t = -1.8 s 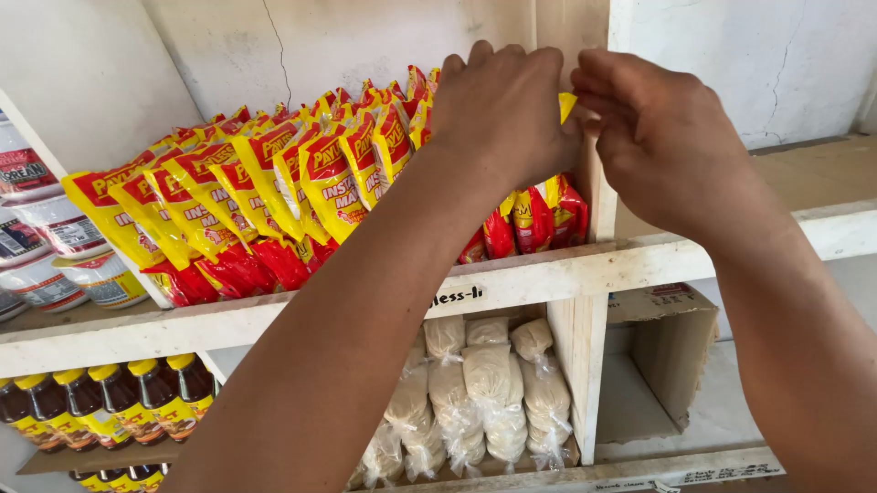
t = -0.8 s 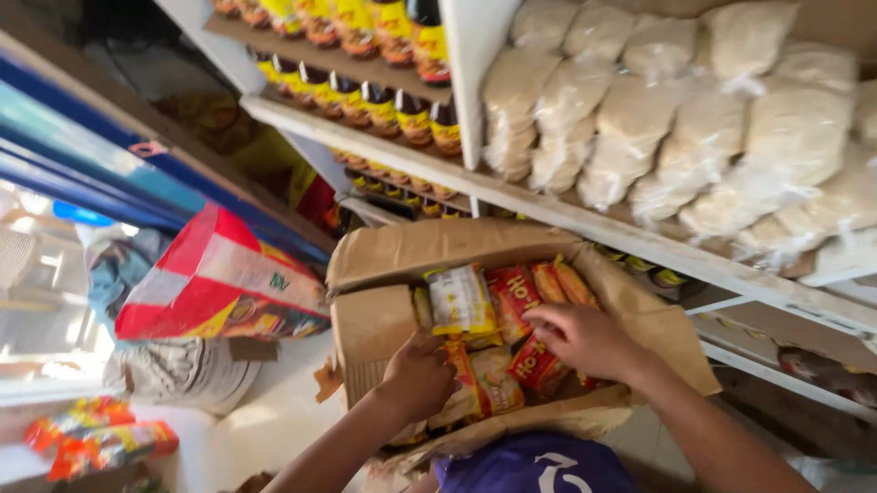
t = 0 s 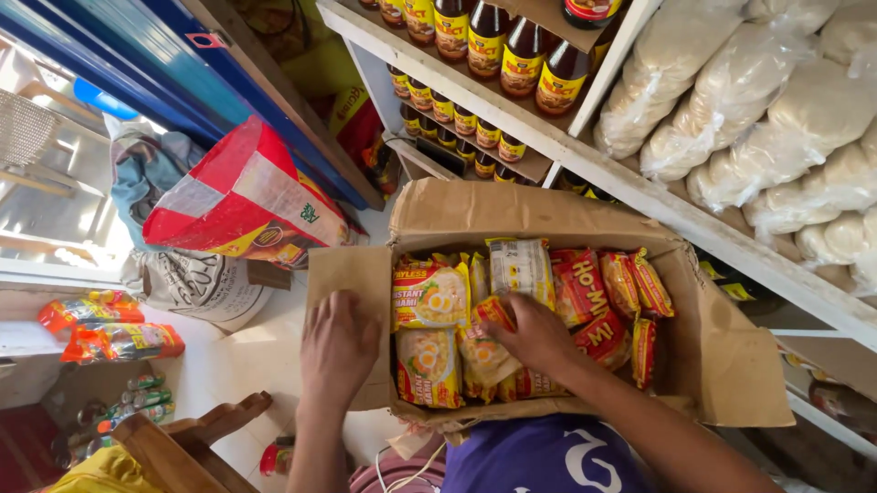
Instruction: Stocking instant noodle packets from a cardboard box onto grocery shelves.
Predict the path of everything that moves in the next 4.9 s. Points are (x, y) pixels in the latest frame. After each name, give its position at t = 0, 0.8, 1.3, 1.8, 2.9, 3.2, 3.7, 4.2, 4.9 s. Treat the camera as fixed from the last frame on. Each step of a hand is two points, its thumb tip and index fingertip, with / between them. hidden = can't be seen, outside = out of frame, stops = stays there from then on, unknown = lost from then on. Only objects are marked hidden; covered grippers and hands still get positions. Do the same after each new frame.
yellow Payless noodle packet: (488, 342) (525, 297) (568, 301) (563, 298) (569, 306) (567, 306) (565, 309) (587, 288) (554, 278)
left hand: (372, 321)/(353, 305) (480, 279)/(491, 279) (514, 275)/(521, 277) (512, 274)/(521, 279) (507, 272)/(520, 283) (500, 274)/(513, 286) (499, 276)/(512, 289) (571, 319)/(551, 278) (533, 298)/(525, 277)
right hand: (486, 327)/(506, 301) (550, 314)/(558, 299) (616, 282)/(610, 293) (609, 278)/(592, 286) (612, 281)/(603, 292) (613, 282)/(604, 293) (615, 284)/(605, 295) (626, 283)/(605, 288) (606, 284)/(599, 269)

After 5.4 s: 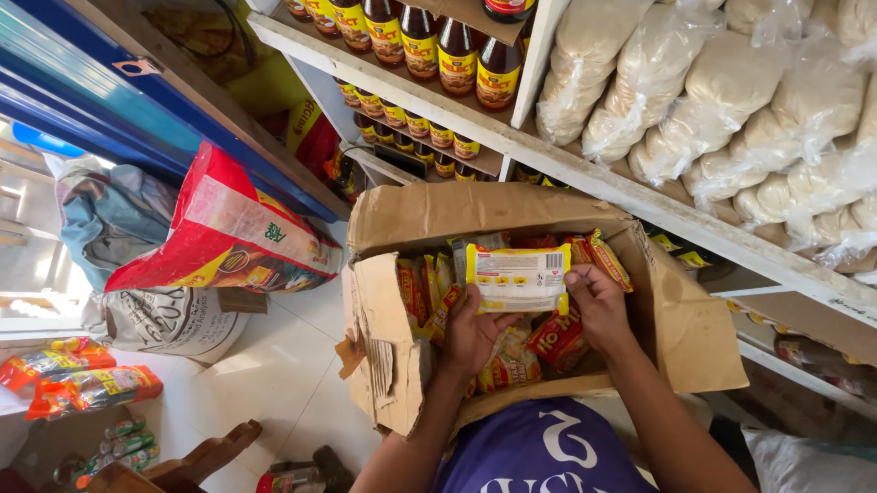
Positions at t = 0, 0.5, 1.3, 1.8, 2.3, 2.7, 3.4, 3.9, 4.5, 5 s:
yellow Payless noodle packet: (518, 279) (519, 286) (515, 281) (539, 273) (537, 288) (535, 297) (856, 281) hidden hidden hidden
left hand: (471, 285)/(493, 276) (460, 284)/(464, 259) (494, 311)/(486, 281) (506, 329)/(522, 286) (499, 306)/(495, 295) (502, 312)/(494, 311) (830, 357)/(830, 355) unknown
right hand: (569, 275)/(562, 275) (565, 274)/(559, 267) (547, 291)/(565, 279) (548, 305)/(559, 274) (560, 294)/(558, 277) (557, 297)/(564, 273) (750, 310)/(825, 293) unknown

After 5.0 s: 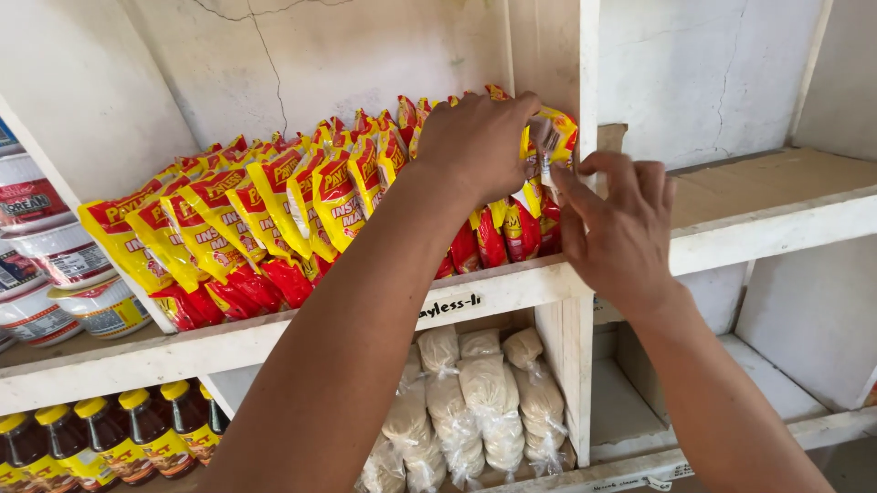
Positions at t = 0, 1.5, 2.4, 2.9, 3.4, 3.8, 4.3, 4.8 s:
left hand: (523, 169)/(527, 135) outside outside outside outside outside outside outside
right hand: (573, 198)/(555, 167) outside outside outside outside outside outside outside

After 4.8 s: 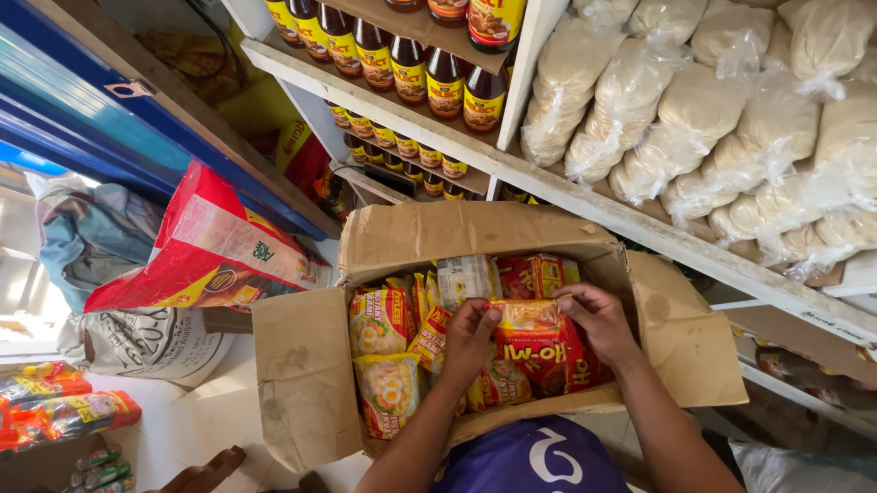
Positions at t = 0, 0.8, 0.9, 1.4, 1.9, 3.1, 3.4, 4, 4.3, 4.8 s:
red Ho-Mi noodle packet: (528, 331) (526, 329) (523, 322) (543, 301) (542, 305) (534, 333) (541, 332) (540, 307) (530, 304) (537, 318)
left hand: (497, 310)/(497, 311) (475, 307)/(481, 305) (472, 308)/(477, 305) (510, 322)/(508, 327) (504, 328)/(509, 342) (478, 312)/(492, 338) (485, 309)/(494, 336) (503, 319)/(514, 321) (493, 308)/(500, 339) (503, 316)/(514, 321)
right hand: (561, 302)/(557, 293) (569, 296)/(566, 298) (559, 304)/(557, 310) (589, 284)/(577, 291) (591, 281)/(590, 276) (581, 289)/(571, 311) (581, 286)/(573, 304) (591, 277)/(579, 284) (587, 291)/(564, 291) (574, 293)/(566, 282)

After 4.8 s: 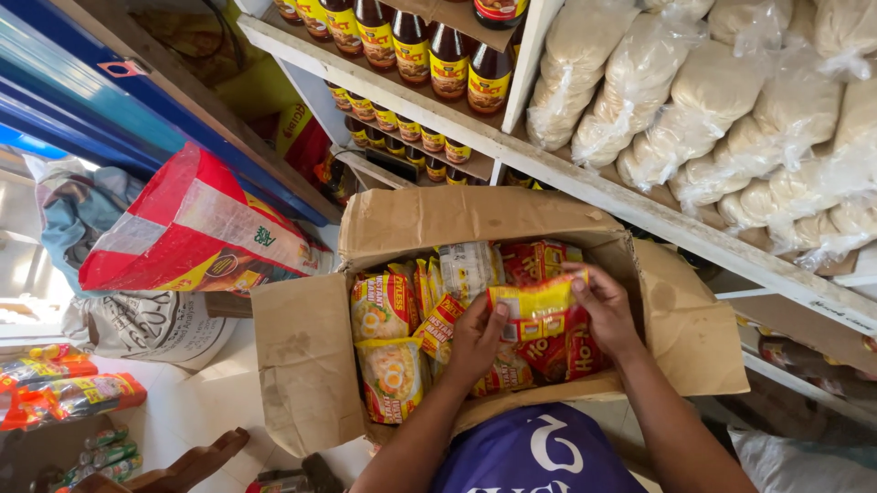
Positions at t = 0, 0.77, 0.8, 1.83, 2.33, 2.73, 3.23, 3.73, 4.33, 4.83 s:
red Ho-Mi noodle packet: (537, 307) (532, 305) (529, 306) (514, 332) (509, 300) (571, 211) hidden hidden hidden hidden
left hand: (502, 305)/(513, 310) (477, 292)/(494, 304) (476, 291)/(492, 298) (447, 295)/(495, 305) (494, 314)/(489, 289) unknown
right hand: (574, 281)/(566, 270) (598, 267)/(573, 268) (590, 274)/(571, 273) (557, 288)/(552, 294) (558, 297)/(556, 287) (629, 222)/(646, 199) unknown

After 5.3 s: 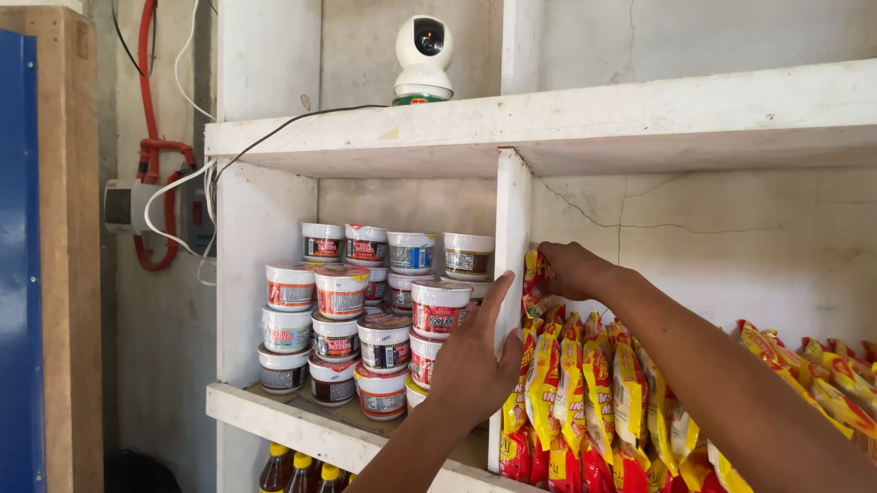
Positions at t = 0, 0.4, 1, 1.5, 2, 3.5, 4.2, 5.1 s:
red Ho-Mi noodle packet: (536, 279) (539, 282) (514, 322) hidden hidden hidden hidden hidden
left hand: (514, 336)/(505, 274) (512, 336)/(503, 271) outside/(442, 485) outside outside outside outside outside
right hand: (541, 296)/(544, 268) (552, 310)/(550, 264) (616, 471)/(600, 462) outside outside outside outside outside

